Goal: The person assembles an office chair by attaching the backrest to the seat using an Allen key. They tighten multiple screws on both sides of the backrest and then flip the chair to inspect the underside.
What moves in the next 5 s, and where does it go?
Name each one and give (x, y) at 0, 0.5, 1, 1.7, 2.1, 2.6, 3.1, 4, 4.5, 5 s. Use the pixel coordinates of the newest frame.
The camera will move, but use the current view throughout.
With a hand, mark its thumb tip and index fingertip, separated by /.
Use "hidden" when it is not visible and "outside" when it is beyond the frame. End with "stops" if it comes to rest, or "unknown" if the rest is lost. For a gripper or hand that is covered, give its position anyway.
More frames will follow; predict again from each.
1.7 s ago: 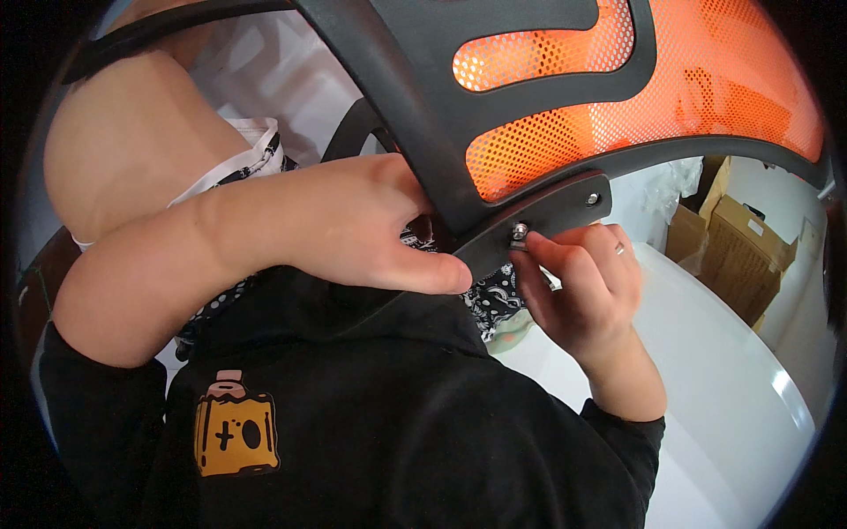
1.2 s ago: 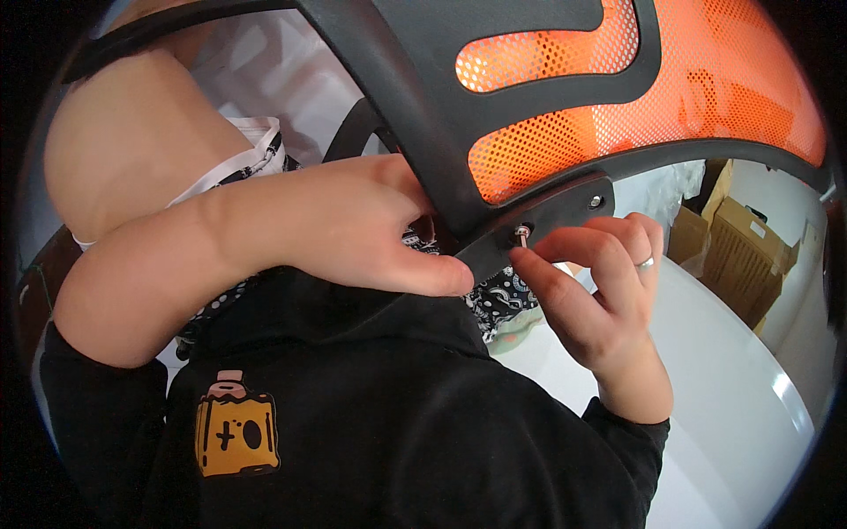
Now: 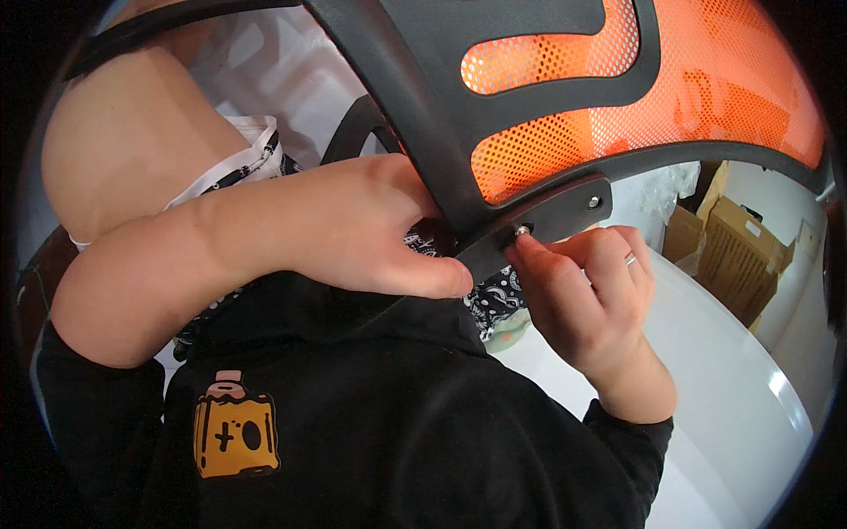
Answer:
silver Allen key: (536, 242) (538, 254) (513, 259) (516, 240) (513, 253) (540, 254) (530, 251) (525, 242) (527, 247) (528, 254)
right hand: (530, 256)/(532, 245) (539, 268)/(560, 254) (492, 284)/(511, 292) (485, 250)/(505, 278) (481, 268)/(504, 292) (544, 268)/(555, 259) (555, 279)/(549, 262) (551, 283)/(541, 259) (550, 268)/(545, 254) (506, 262)/(540, 265)

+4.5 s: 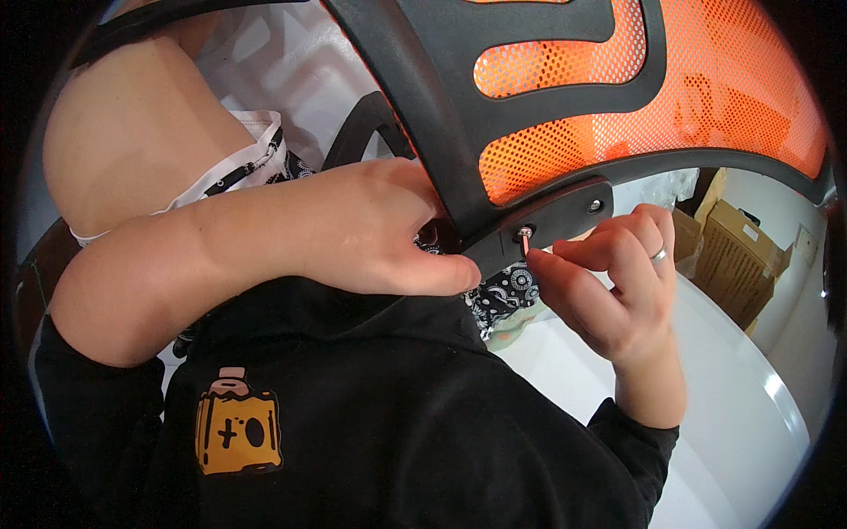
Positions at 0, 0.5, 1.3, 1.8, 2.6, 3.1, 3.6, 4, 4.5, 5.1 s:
orange mesh chair backrest with black armrests: (592, 97) (595, 93) (595, 97) (591, 95) (588, 89) (590, 86) (587, 87) (585, 84) stops
silver Allen key: (528, 250) (529, 257) (539, 247) (524, 241) (534, 240) (528, 245) (521, 240) (516, 231) (520, 234) (515, 241)
left hand: (461, 273)/(465, 233) (461, 272)/(472, 227) (466, 268)/(476, 228) (456, 267)/(456, 232) (455, 268)/(462, 224) (454, 267)/(468, 227) (454, 266)/(467, 225) (452, 263)/(456, 228) stops
right hand: (551, 271)/(547, 257) (507, 264)/(542, 269) (545, 277)/(538, 256) (548, 273)/(540, 261) (546, 260)/(548, 255) (540, 273)/(535, 255) (538, 271)/(525, 261) (533, 270)/(517, 255) (536, 281)/(519, 252) (526, 276)/(522, 256)

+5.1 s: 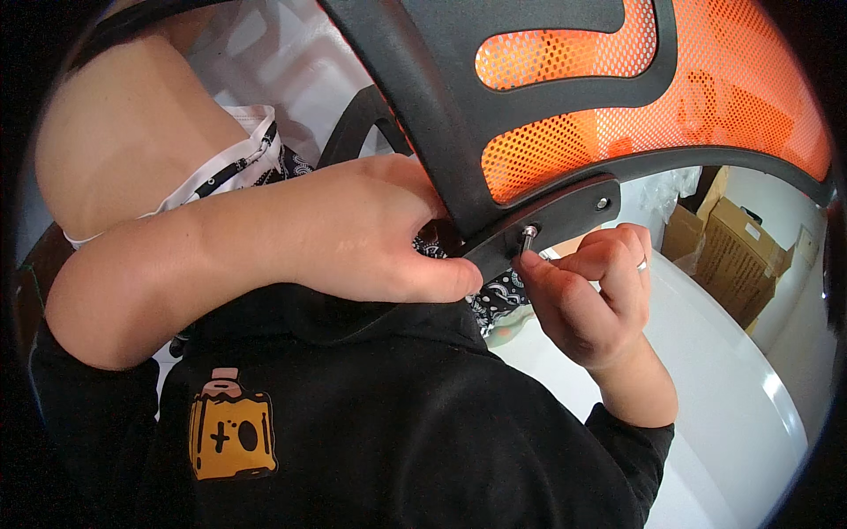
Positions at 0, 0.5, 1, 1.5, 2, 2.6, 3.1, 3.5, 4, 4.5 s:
orange mesh chair backrest with black armrests: (600, 93) (603, 108) (602, 98) (595, 94) (596, 96) (563, 94) (617, 24) (706, 47) (700, 68) (726, 76)
silver Allen key: (527, 249) (539, 251) (550, 242) (536, 246) (525, 265) hidden hidden hidden hidden (586, 187)
silver screw: (531, 231) (536, 238) (529, 236) (526, 234) (525, 235) (526, 220) (556, 124) (613, 150) (535, 174) (571, 170)
left hand: (463, 272)/(477, 230) (475, 276)/(483, 234) (465, 273)/(476, 224) (457, 269)/(465, 230) (457, 272)/(465, 230) (489, 212)/(490, 191) (551, 95)/(512, 86) (615, 247)/(527, 157) (404, 241)/(390, 155) unknown
right hand: (537, 282)/(534, 264) (554, 282)/(537, 267) (555, 262)/(549, 252) (548, 270)/(543, 264) (508, 282)/(534, 272) (412, 193)/(406, 170) (331, 136)/(327, 120) (338, 173)/(339, 161) (620, 299)/(645, 292) (566, 179)/(638, 177)

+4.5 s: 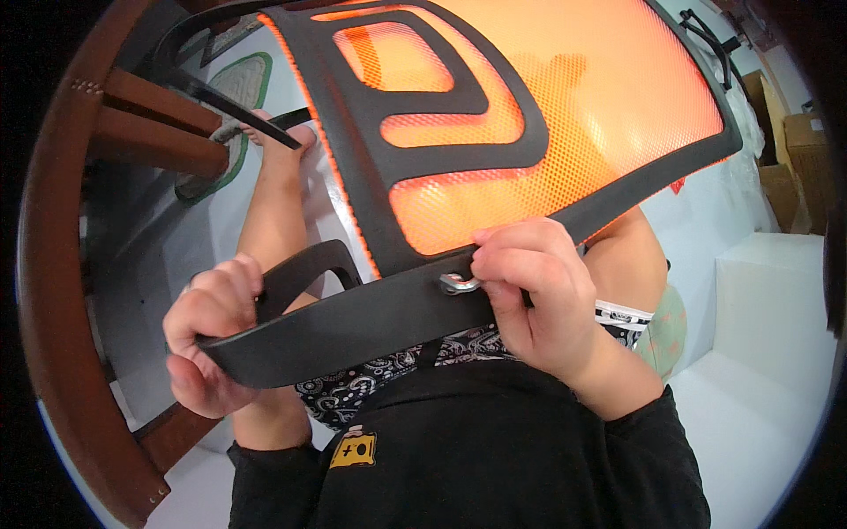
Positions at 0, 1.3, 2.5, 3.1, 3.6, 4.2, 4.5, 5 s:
orange mesh chair backrest with black armrests: (516, 112) (509, 167) (520, 190) (519, 196) (520, 198) (518, 196) (518, 187) (515, 187)
silver Allen key: (467, 284) (472, 287) (476, 316) (453, 333) (433, 337) (462, 294) (476, 278) (471, 287)
left hand: (167, 369)/(240, 347) (389, 355)/(384, 288) (447, 355)/(444, 257) (455, 375)/(460, 264) (440, 380)/(443, 264) (433, 375)/(427, 263) (431, 360)/(413, 252) (437, 374)/(423, 255)
right hand: (477, 280)/(478, 264) (498, 266)/(488, 266) (476, 347)/(490, 318) (457, 350)/(460, 338) (450, 330)/(457, 312) (491, 305)/(482, 289) (487, 315)/(474, 301) (471, 305)/(471, 305)

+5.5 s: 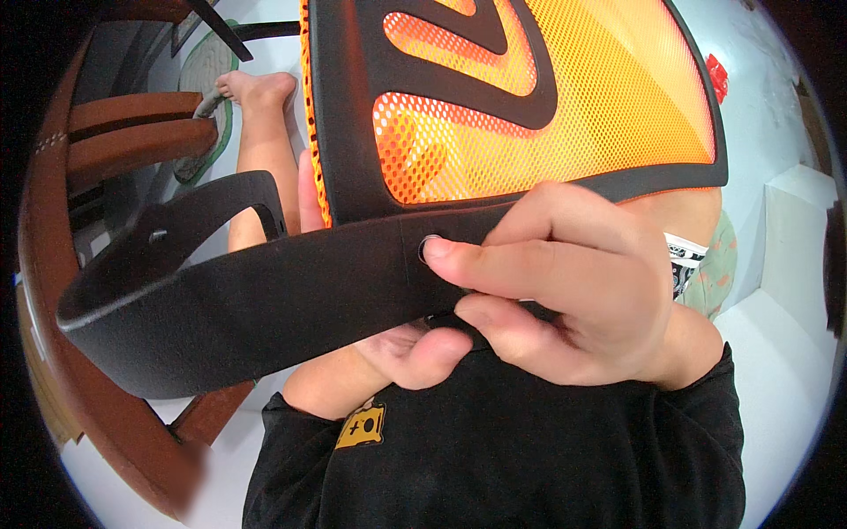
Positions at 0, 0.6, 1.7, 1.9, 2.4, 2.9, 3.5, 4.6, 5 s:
orange mesh chair backrest with black armrests: (519, 93) (543, 31) (529, 49) (529, 49) (526, 57) (529, 54) (530, 60) (531, 64) (534, 56)
silver Allen key: (442, 267) (421, 306) (457, 237) (447, 246) hidden hidden hidden (433, 200) (416, 201)
left hand: (415, 376)/(411, 188) (401, 369)/(388, 188) (430, 350)/(392, 194) (438, 338)/(387, 190) (448, 328)/(384, 198) (455, 309)/(386, 196) (461, 308)/(388, 199) (458, 307)/(399, 191) (455, 315)/(406, 186)
right hand: (474, 301)/(441, 261) (442, 322)/(456, 272) (501, 222)/(466, 214) (495, 230)/(468, 242) (466, 231)/(466, 244) (462, 207)/(447, 227) (464, 213)/(452, 232) (475, 263)/(458, 246) (467, 262)/(458, 246)

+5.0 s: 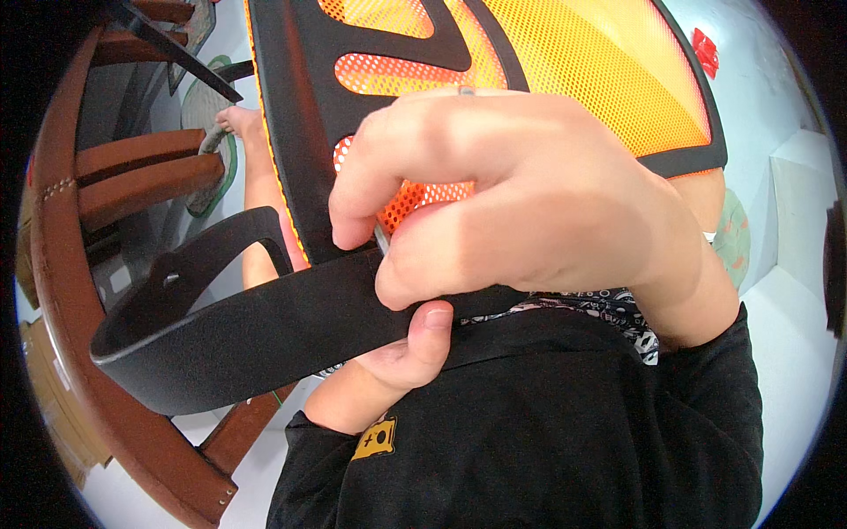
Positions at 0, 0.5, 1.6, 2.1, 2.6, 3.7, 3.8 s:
orange mesh chair backrest with black armrests: (492, 70) (487, 65) (487, 96) (492, 98) (492, 96) (498, 101) (498, 101)
silver Allen key: (383, 239) (385, 231) (426, 286) (429, 343) (376, 364) hidden hidden
left hand: (445, 334)/(386, 218) (439, 328)/(423, 247) (424, 346)/(390, 235) (409, 321)/(364, 196) (431, 244)/(360, 155) (440, 335)/(281, 243) (444, 334)/(280, 245)
right hand: (437, 289)/(423, 277) (420, 292)/(404, 272) (495, 323)/(446, 291) (447, 393)/(424, 319) (399, 375)/(391, 334) (389, 410)/(380, 390) (395, 384)/(386, 355)

